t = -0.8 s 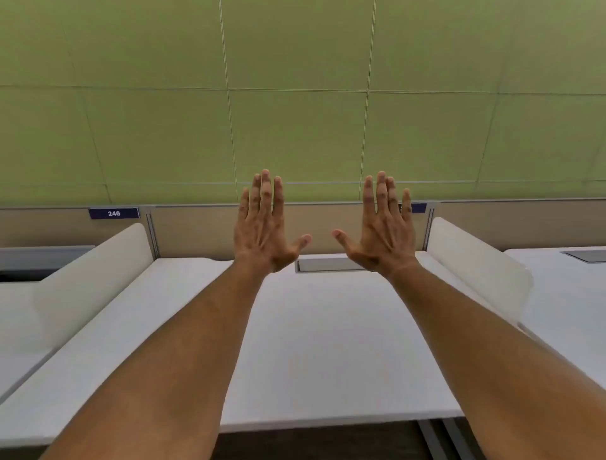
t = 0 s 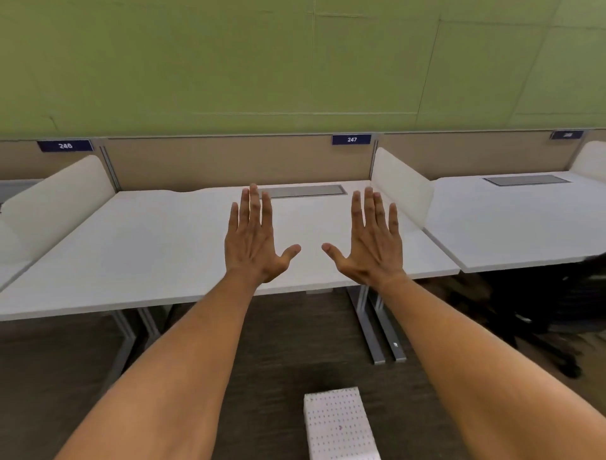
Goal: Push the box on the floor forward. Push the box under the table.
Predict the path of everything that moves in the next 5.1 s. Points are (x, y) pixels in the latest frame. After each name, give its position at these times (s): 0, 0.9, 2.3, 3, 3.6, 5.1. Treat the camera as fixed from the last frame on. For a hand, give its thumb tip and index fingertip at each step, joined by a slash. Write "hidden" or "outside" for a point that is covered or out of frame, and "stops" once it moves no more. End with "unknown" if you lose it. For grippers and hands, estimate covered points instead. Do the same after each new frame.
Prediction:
white box with pink heart pattern: (341, 433) (341, 433) (342, 445) (348, 438) (335, 383) (327, 342)
left hand: (300, 242)/(264, 189) (370, 402)/(332, 359) outside outside/(324, 457) (314, 395)/(312, 394) (308, 350)/(302, 349)
right hand: (324, 242)/(359, 192) (381, 394)/(397, 346) (369, 456)/(373, 453) (372, 439)/(375, 438) (355, 382)/(356, 384) (341, 339)/(345, 339)

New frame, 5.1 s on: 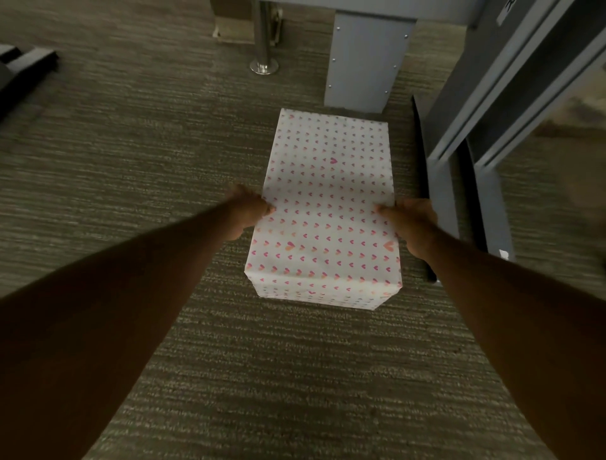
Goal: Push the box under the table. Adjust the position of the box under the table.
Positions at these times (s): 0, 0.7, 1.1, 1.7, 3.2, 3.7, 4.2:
white box with pink heart pattern: (329, 201) (333, 203) (333, 203) (333, 203) (336, 202) (388, 183) (403, 188)
left hand: (274, 210)/(262, 204) (329, 182)/(302, 113) (333, 178)/(306, 103) (331, 186)/(305, 108) (277, 197)/(277, 196) unknown
right hand: (373, 204)/(386, 208) (357, 185)/(401, 130) (354, 178)/(399, 119) (358, 183)/(406, 123) (383, 208)/(390, 208) (433, 185)/(441, 186) (445, 189)/(450, 190)

